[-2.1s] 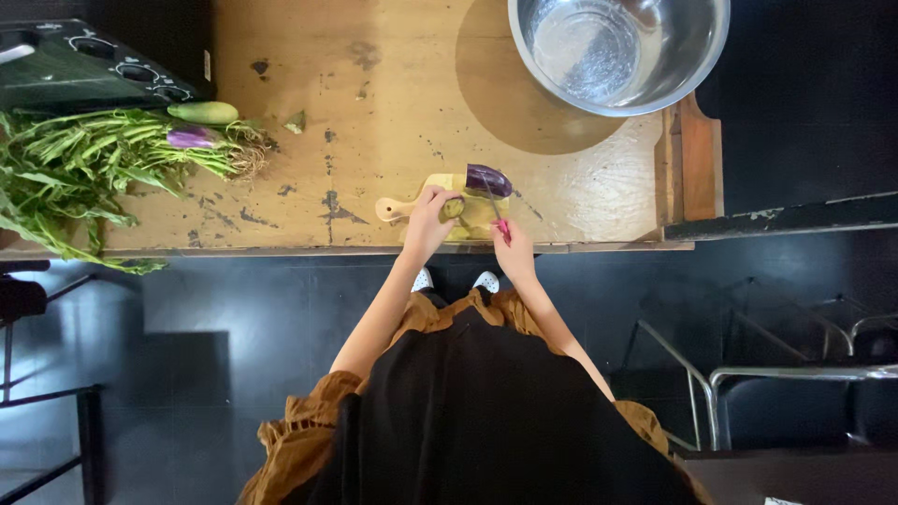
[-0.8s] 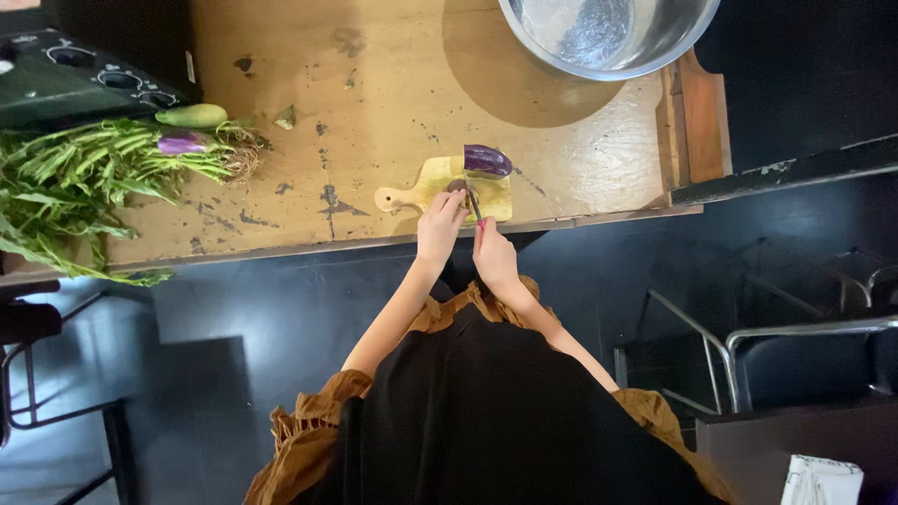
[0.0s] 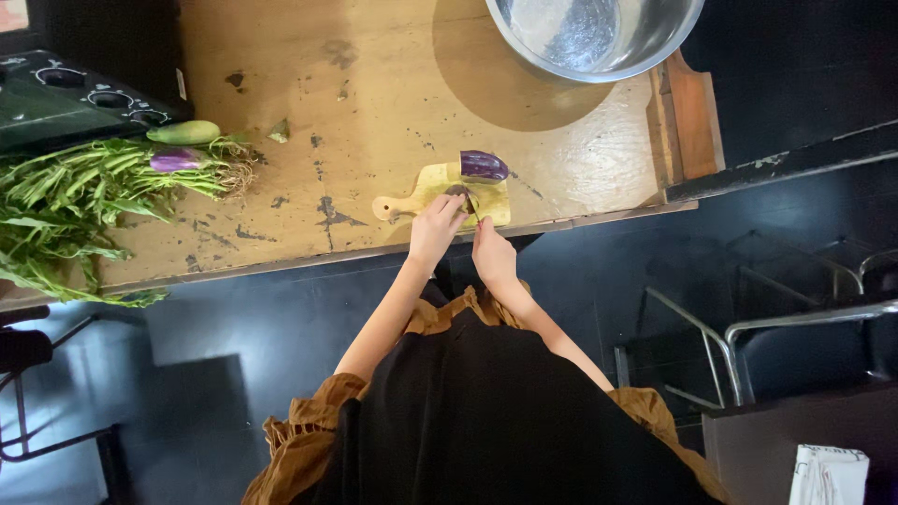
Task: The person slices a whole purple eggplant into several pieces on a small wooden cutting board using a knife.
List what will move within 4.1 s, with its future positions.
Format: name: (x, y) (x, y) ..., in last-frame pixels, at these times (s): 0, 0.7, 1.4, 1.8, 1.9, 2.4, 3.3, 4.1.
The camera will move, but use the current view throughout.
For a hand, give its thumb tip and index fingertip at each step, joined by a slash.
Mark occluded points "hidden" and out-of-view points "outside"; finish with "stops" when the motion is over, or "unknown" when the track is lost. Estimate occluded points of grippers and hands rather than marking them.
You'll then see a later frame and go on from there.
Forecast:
left hand: (465, 215)/(461, 199) (455, 199)/(449, 178) (454, 204)/(446, 183) (461, 214)/(460, 193) (458, 216)/(466, 192) (462, 207)/(470, 197) (456, 216)/(465, 203) (436, 198)/(445, 180)
right hand: (476, 226)/(482, 227) (476, 226)/(483, 228) (467, 220)/(474, 219) (473, 217)/(475, 217) (469, 220)/(473, 221) (471, 218)/(475, 218) (465, 230)/(471, 230) (458, 210)/(465, 215)

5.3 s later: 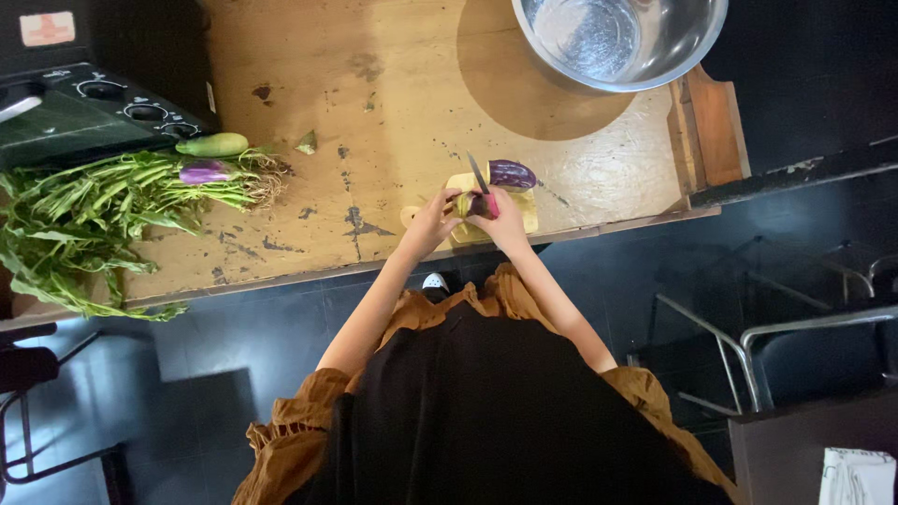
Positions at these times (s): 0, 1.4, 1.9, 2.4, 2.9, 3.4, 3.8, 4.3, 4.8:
knife with pink handle: (483, 185) (483, 196) (484, 188) (491, 204) (529, 186) (568, 137) (525, 196) (505, 196) (525, 186)
purple eggplant end piece: (512, 175) (512, 175) (512, 175) (512, 175) (512, 175) (562, 153) (572, 161) stops
purple eggplant section with pale cut face: (463, 205) (417, 211) (416, 212) (464, 209) (478, 227) (479, 216) (495, 198) stops
purple eggplant half section: (478, 206) (472, 201) (458, 200) (451, 197) stops
left hand: (461, 219)/(459, 190) (398, 200)/(414, 195) (403, 207)/(408, 194) (452, 204)/(461, 194) (467, 226)/(472, 219) (468, 219)/(469, 208) (490, 194)/(483, 186) (491, 200)/(477, 179) (492, 202)/(479, 190)
right hand: (468, 218)/(476, 189) (463, 213)/(481, 205) (465, 205)/(482, 197) (481, 218)/(478, 217) (510, 208)/(522, 191) (561, 166)/(577, 144) (534, 210)/(528, 207) (512, 212)/(518, 217) (526, 202)/(525, 199)

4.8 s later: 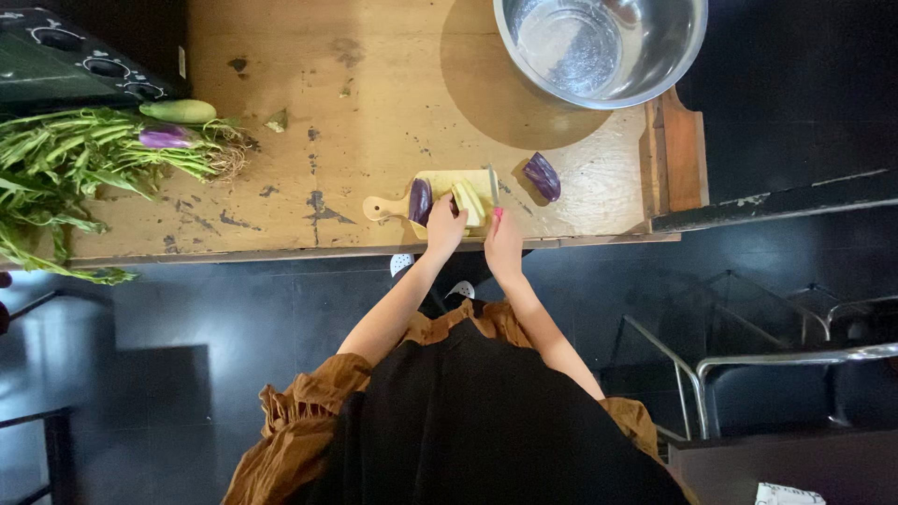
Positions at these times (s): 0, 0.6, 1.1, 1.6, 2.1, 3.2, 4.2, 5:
knife with pink handle: (495, 198) (494, 194) (489, 223) (481, 215) (474, 205) (471, 201) (475, 202) (478, 197)
left hand: (465, 210)/(453, 197) (464, 206)/(460, 189) (473, 229)/(465, 197) (473, 229)/(462, 190) (474, 225)/(464, 191) (472, 223)/(464, 187) (470, 226)/(465, 189) (479, 231)/(464, 188)
right hand: (495, 214)/(495, 211) (491, 217)/(482, 213) (491, 233)/(492, 232) (484, 228)/(489, 233) (481, 218)/(483, 223) (479, 221)/(482, 221) (483, 216)/(488, 222) (490, 207)/(491, 215)

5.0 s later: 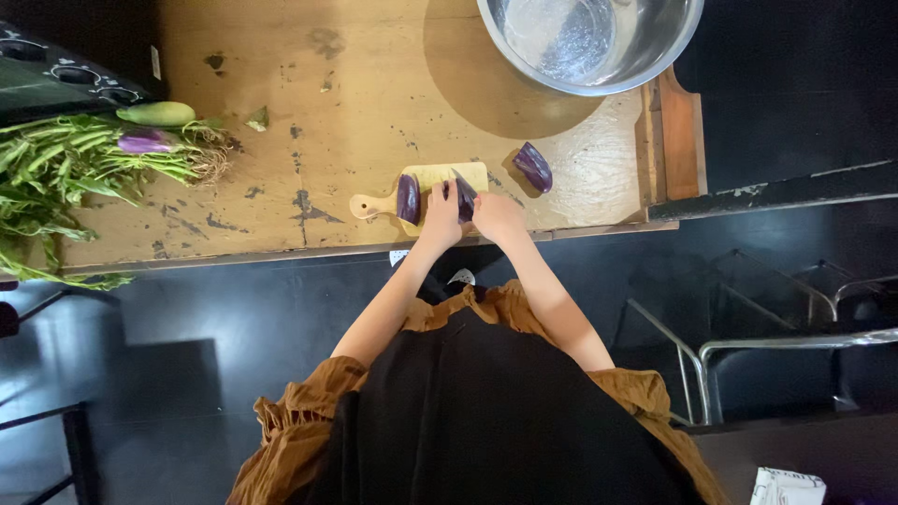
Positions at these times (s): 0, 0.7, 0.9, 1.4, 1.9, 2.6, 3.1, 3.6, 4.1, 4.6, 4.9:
knife with pink handle: (466, 189) (463, 189) (464, 186) (463, 188) (471, 202) (472, 208) (473, 204) (476, 209) (477, 206) (478, 220) (472, 214)
right hand: (478, 199)/(480, 206) (475, 201)/(480, 208) (477, 199)/(479, 205) (470, 212)/(477, 213) (479, 215)/(484, 222) (477, 223)/(485, 227) (478, 222)/(485, 227) (482, 221)/(491, 227) (485, 220)/(489, 225) (493, 239)/(500, 245) (478, 227)/(482, 226)

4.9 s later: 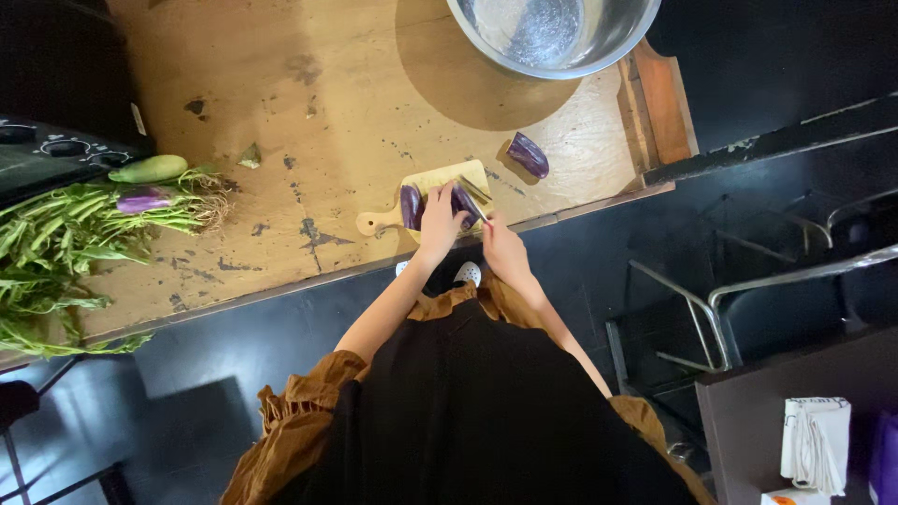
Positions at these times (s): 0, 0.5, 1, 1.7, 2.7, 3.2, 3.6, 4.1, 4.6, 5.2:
knife with pink handle: (478, 212) (464, 196) (461, 192) (459, 188) (458, 191) (457, 192) (460, 198) (465, 202) (465, 206) (466, 211)
right hand: (486, 224)/(490, 222) (478, 224)/(468, 193) (473, 221)/(465, 191) (469, 214)/(462, 188) (467, 215)/(461, 192) (472, 219)/(462, 194) (474, 223)/(464, 201) (481, 227)/(470, 205) (482, 232)/(470, 208) (486, 238)/(471, 212)

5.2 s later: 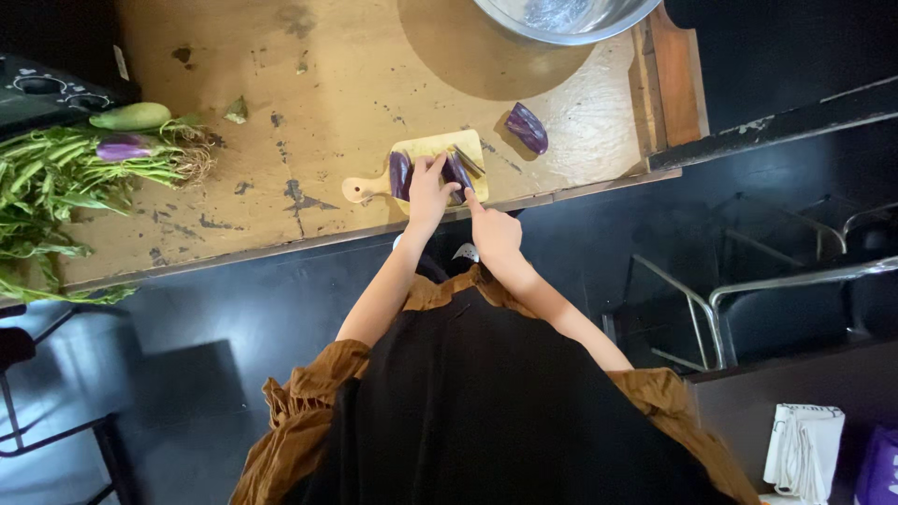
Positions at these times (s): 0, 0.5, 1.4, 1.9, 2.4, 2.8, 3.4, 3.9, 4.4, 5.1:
knife with pink handle: (464, 188) (470, 199) (469, 196) (471, 199) (478, 211) (473, 208) (469, 206) (466, 195) (465, 197) (457, 182)
left hand: (458, 188)/(444, 153) (457, 187)/(443, 150) (457, 176)/(432, 143) (459, 177)/(432, 144) (461, 182)/(432, 144) (459, 182)/(432, 142) (458, 182)/(433, 144) (460, 183)/(432, 145) (458, 178)/(431, 139) (458, 177)/(432, 138)
right hand: (483, 217)/(470, 190) (489, 232)/(475, 201) (488, 229)/(480, 199) (488, 231)/(481, 198) (486, 226)/(494, 210) (481, 220)/(487, 224) (479, 218)/(484, 221) (471, 207)/(477, 210) (470, 207)/(476, 212) (462, 190)/(467, 193)

